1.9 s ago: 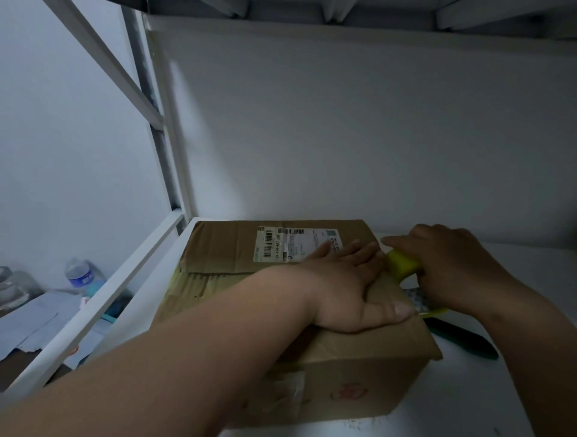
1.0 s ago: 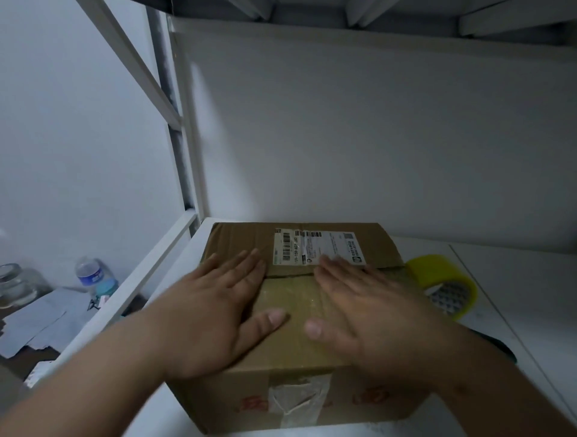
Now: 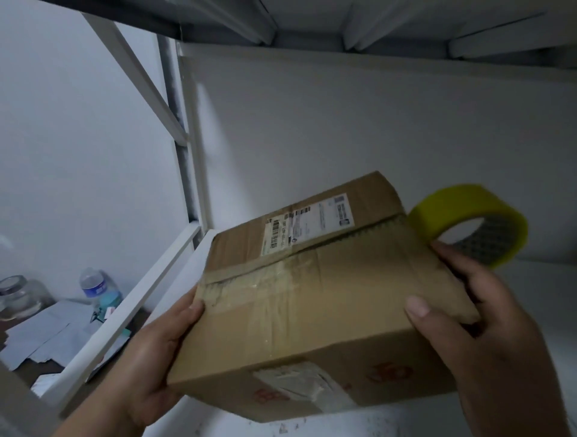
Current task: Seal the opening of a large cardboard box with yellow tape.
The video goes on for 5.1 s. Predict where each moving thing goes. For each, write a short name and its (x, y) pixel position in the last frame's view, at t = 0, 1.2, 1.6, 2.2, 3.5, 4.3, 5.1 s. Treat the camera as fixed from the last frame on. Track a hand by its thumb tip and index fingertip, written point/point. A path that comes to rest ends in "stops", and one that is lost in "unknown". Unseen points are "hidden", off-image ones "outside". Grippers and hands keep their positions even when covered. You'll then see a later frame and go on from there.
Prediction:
large cardboard box with red print: (316, 302) hidden hidden (199, 277) (293, 327) (271, 309) (206, 324)
roll of yellow tape: (469, 229) (269, 170) (347, 217) (329, 210) (440, 284) (418, 247) (186, 160)
right hand: (407, 309)/(422, 244) (279, 173)/(282, 158) (361, 209)/(338, 166) (319, 241)/(335, 200) (461, 276)/(434, 246) (396, 283)/(390, 253) (193, 179)/(223, 165)

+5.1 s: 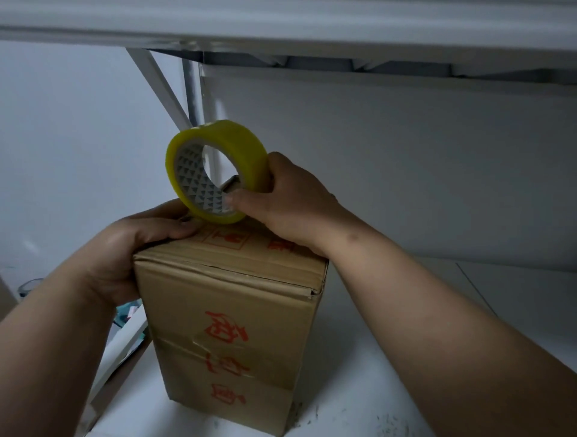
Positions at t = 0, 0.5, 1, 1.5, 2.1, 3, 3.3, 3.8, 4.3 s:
large cardboard box with red print: (233, 315) (223, 303) (237, 292) (232, 290) (281, 341) (290, 333) (288, 335) (282, 312) (300, 274)
roll of yellow tape: (217, 171) (276, 181) (409, 246) (358, 285) (234, 257) (459, 332) (435, 351) (389, 362) (316, 355)
left hand: (195, 236)/(224, 210) (169, 248)/(200, 207) (190, 244)/(214, 210) (172, 252)/(205, 205) (200, 298)/(222, 270) (217, 304)/(229, 255) (226, 301)/(234, 258) (267, 275)/(258, 244) (300, 284)/(306, 251)
right hand: (224, 188)/(247, 176) (281, 170)/(298, 165) (415, 234)/(379, 185) (365, 346)/(346, 283) (232, 262)/(246, 214) (445, 327)/(425, 279) (433, 346)/(405, 298) (401, 346)/(382, 316) (326, 358)/(327, 315)

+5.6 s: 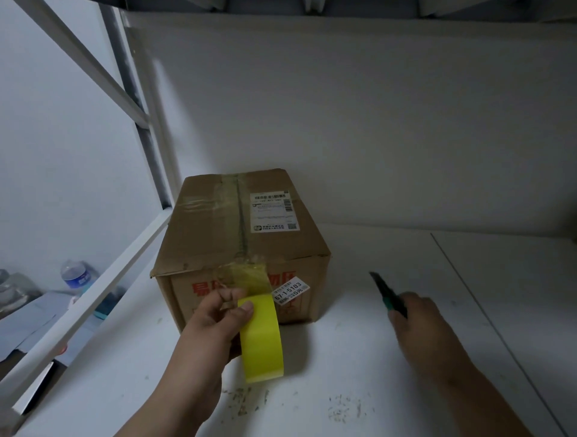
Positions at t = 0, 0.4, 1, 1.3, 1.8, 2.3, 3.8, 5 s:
roll of yellow tape: (261, 338) (252, 340) (248, 339) (242, 341) (240, 340) (215, 349) outside (13, 420)
green utility knife: (390, 296) (279, 302) (252, 293) (267, 289) (255, 283) (296, 291) (346, 370) (346, 370)
left hand: (251, 305)/(252, 296) (251, 305)/(250, 297) (253, 304)/(249, 297) (252, 303)/(249, 297) (255, 301)/(247, 296) (243, 312)/(244, 304) (171, 349)/(164, 369) (97, 358)/(101, 297)
right hand: (391, 308)/(394, 305) (297, 301)/(279, 294) (280, 285)/(292, 296) (278, 284)/(286, 274) (311, 301)/(300, 307) (329, 290)/(304, 271) (173, 354)/(158, 365) (135, 351)/(124, 345)

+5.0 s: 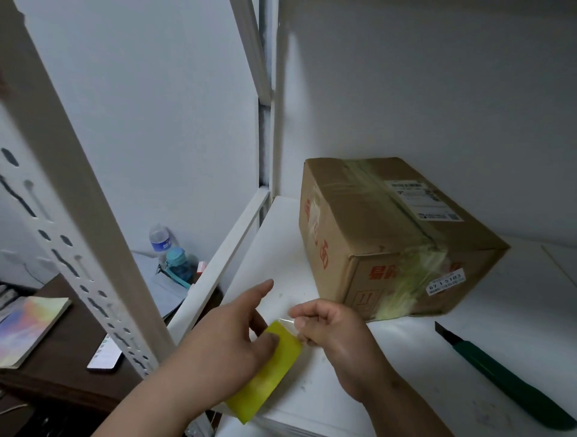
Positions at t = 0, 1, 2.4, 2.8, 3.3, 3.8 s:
large cardboard box with red print: (392, 241) (392, 241) outside outside outside outside
roll of yellow tape: (263, 371) (273, 322) hidden hidden hidden hidden
left hand: (280, 324)/(279, 266) (440, 248)/(399, 188) outside outside outside outside
right hand: (293, 322)/(286, 314) (460, 248)/(465, 206) outside outside outside outside

